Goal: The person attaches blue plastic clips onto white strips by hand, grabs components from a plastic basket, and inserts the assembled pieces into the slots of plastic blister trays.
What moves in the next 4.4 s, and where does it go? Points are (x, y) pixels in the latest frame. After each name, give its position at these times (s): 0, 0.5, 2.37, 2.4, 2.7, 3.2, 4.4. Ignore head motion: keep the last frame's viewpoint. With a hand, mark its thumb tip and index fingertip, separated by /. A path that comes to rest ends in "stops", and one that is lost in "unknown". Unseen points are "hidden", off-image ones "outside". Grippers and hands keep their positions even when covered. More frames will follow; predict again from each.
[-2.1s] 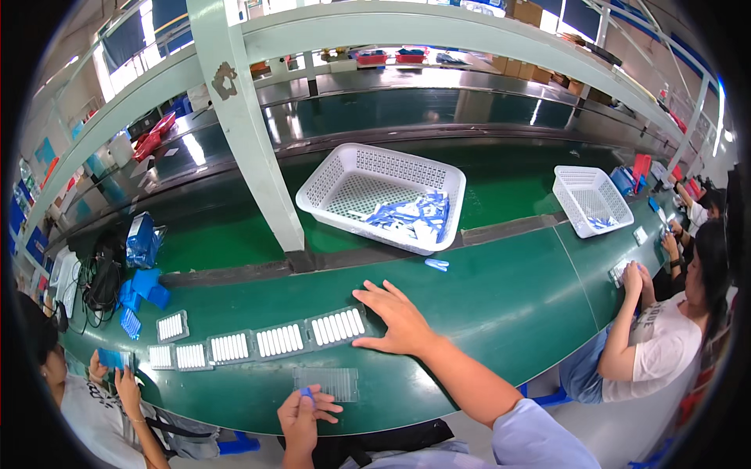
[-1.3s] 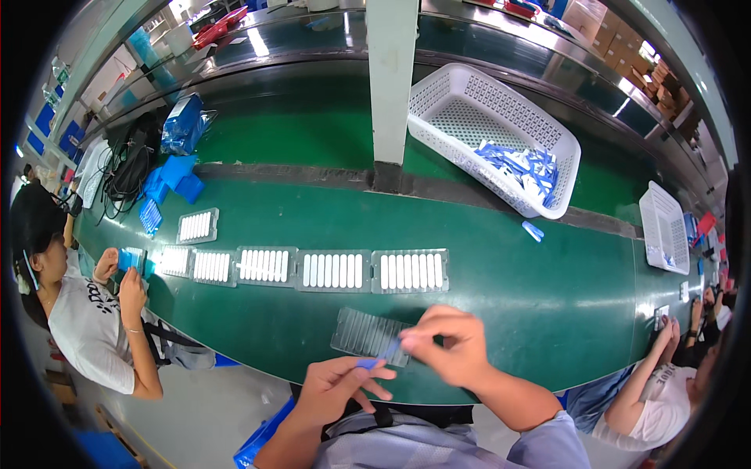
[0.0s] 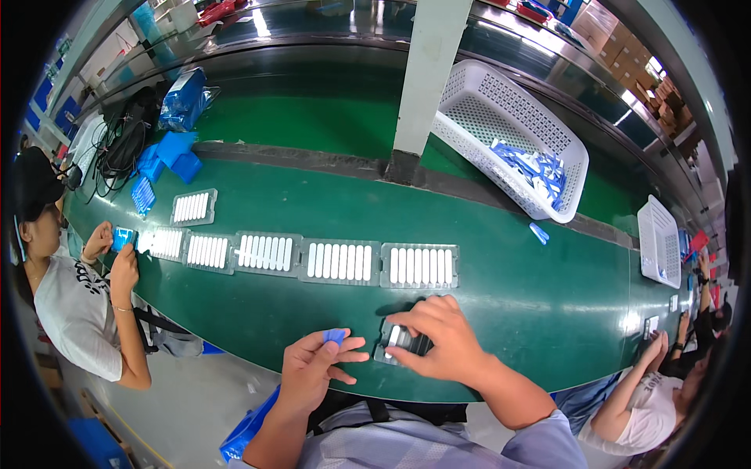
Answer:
small bunch of blue and white strips: (334, 337) (350, 345) (380, 355) (379, 355) (369, 350) (366, 350) (363, 349)
blue and white strip: hidden (415, 326) hidden hidden (400, 344) stops
blue and white strip: hidden hidden (390, 353) (387, 354) (424, 321) (423, 320) (411, 347)
left hand: (334, 342)/(349, 331) (350, 351)/(363, 342) (369, 356)/(387, 350) (373, 358)/(390, 352) (365, 356)/(382, 349) stops
right hand: (396, 349)/(393, 322) (422, 328)/(426, 325) (400, 356)/(395, 340) (395, 361)/(391, 348) (441, 312)/(438, 312) (442, 313)/(438, 313) (443, 337)/(444, 334)

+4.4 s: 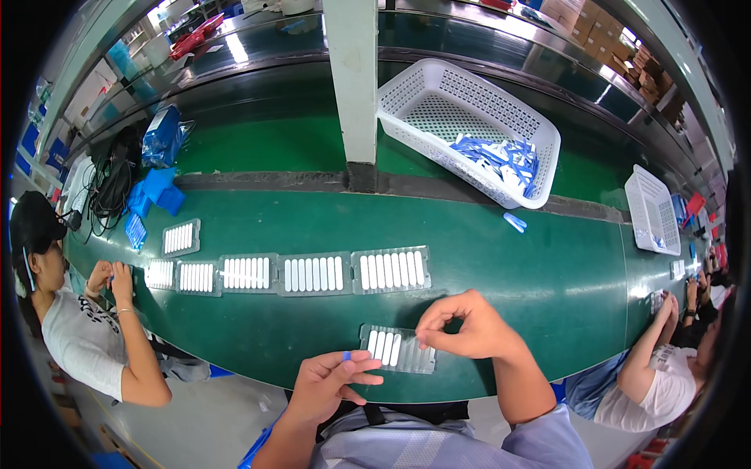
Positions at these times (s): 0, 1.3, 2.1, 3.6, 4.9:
white perforated plastic basket: (469, 132) (469, 132) (469, 132) (471, 131) (486, 124)
blue and white strip: (421, 341) (405, 348) stops
left hand: (349, 362)/(366, 353) (351, 354)/(353, 334) (383, 375)/(372, 341) (382, 374)/(359, 326) (483, 197)/(475, 129)
right hand: (421, 338)/(421, 334) (442, 294)/(441, 287) (461, 285)/(464, 292) (537, 183)/(552, 173) (530, 206)/(550, 174)

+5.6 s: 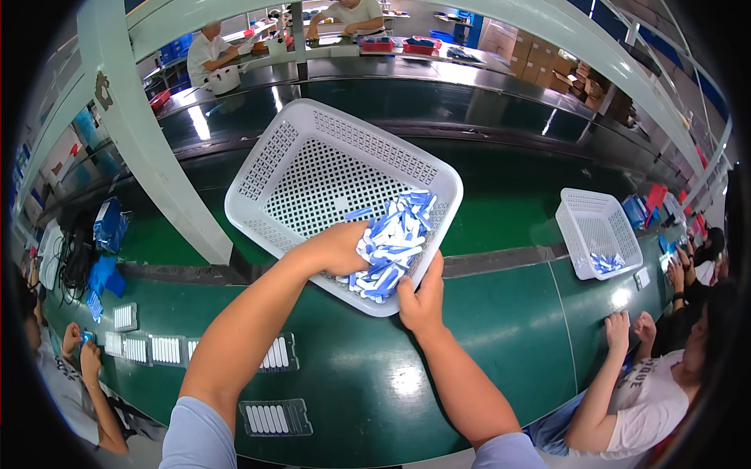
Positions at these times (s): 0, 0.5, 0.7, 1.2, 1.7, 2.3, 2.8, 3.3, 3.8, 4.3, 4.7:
large handful of blue and white strips: hidden hidden hidden hidden hidden (358, 220) (351, 211) (345, 176) (323, 173) (373, 245) (321, 341)
left hand: (367, 269)/(370, 235) (339, 250)/(341, 228) (328, 268)/(346, 230) (344, 256)/(350, 230) (342, 248)/(352, 229) (364, 232)/(369, 214) (339, 238)/(341, 211) (361, 201)/(342, 203) (339, 181)/(346, 186) (391, 264)/(381, 272) (346, 360)/(336, 362)
right hand: (404, 278)/(429, 240) (406, 278)/(428, 238) (407, 278)/(428, 239) (404, 277)/(426, 238) (405, 276)/(427, 238) (406, 275)/(427, 237) (406, 276)/(425, 237) (405, 272)/(425, 236) (418, 249)/(447, 226) (402, 263)/(413, 221) (342, 332)/(339, 327)

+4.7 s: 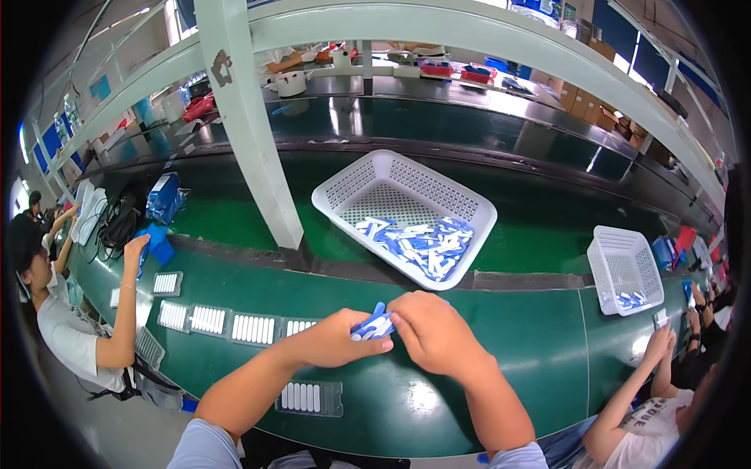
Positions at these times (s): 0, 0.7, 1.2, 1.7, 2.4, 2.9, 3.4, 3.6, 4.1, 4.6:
large handful of blue and white strips: (373, 325) (353, 363) (345, 358) (346, 360) (315, 440) (277, 453) (265, 456) (268, 451) (267, 450) (276, 463)
left hand: (392, 345)/(380, 348) (376, 387)/(370, 394) (371, 375)/(368, 372) (370, 372)/(372, 367) (350, 452)/(354, 459) (294, 448)/(296, 455) (280, 451)/(284, 457) (296, 466)/outside (291, 445)/(293, 445) (296, 458)/(300, 460)
right hand: (396, 318)/(393, 313) (346, 370)/(327, 339) (356, 351)/(338, 332) (360, 352)/(341, 330) (305, 465)/(280, 429) outside/(276, 433) outside/(253, 430) outside/(248, 429) outside/(252, 423) outside/(252, 438)

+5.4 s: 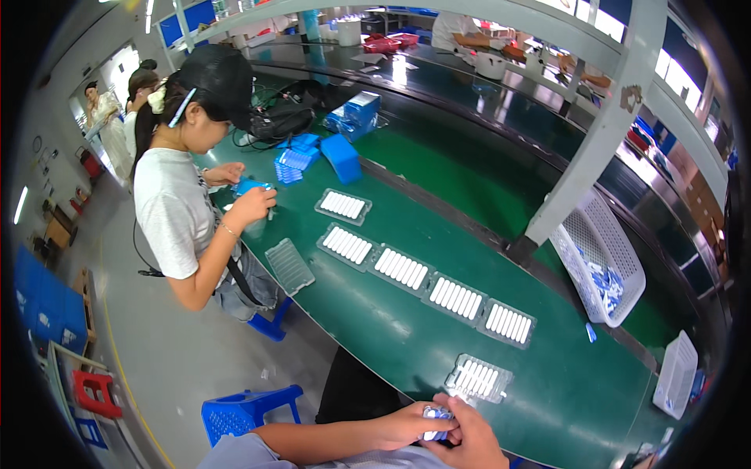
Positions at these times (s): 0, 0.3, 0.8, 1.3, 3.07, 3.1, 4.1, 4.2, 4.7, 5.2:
large handful of blue and white strips: (437, 422) (444, 424) (442, 406) (462, 408) (465, 397) (465, 398) (445, 391) (447, 390) (466, 402) (465, 401)
blue and white strip: hidden hidden hidden (477, 422) (493, 403) (492, 403) hidden hidden hidden hidden
left hand: (454, 423)/(459, 426) (489, 443)/(491, 446) (460, 414)/(475, 402) (475, 423)/(489, 397) (477, 405)/(479, 402) (481, 408)/(484, 404) (465, 398)/(467, 397) (467, 399)/(469, 397) (483, 413)/(481, 420) (484, 414)/(479, 421)
right hand: (425, 441)/(445, 399) (435, 440)/(460, 401) (479, 428)/(506, 395) (481, 417)/(485, 407) (493, 407)/(502, 390) (495, 407)/(504, 391) (511, 379)/(513, 364) (516, 378)/(518, 363) (492, 417)/(494, 413) (489, 419)/(495, 414)

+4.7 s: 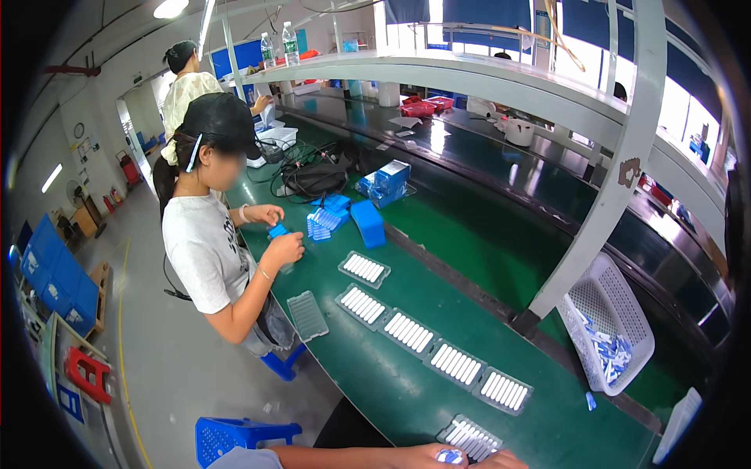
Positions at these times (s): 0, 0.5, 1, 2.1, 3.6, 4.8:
clear plastic blister tray: (471, 440) (471, 440) (471, 440) (471, 440) (466, 442) (541, 419)
large handful of blue and white strips: (449, 456) (449, 455) hidden hidden (406, 436) (423, 431)
left hand: (464, 468)/outside (465, 468)/outside (465, 459)/(462, 460) (476, 457)/(479, 456) (423, 446)/(426, 444) (435, 442)/(446, 435)
right hand: outside/(474, 468) outside (470, 459)/(474, 458) (480, 456)/(485, 453) (464, 464)/(494, 430) (536, 441)/(559, 409)

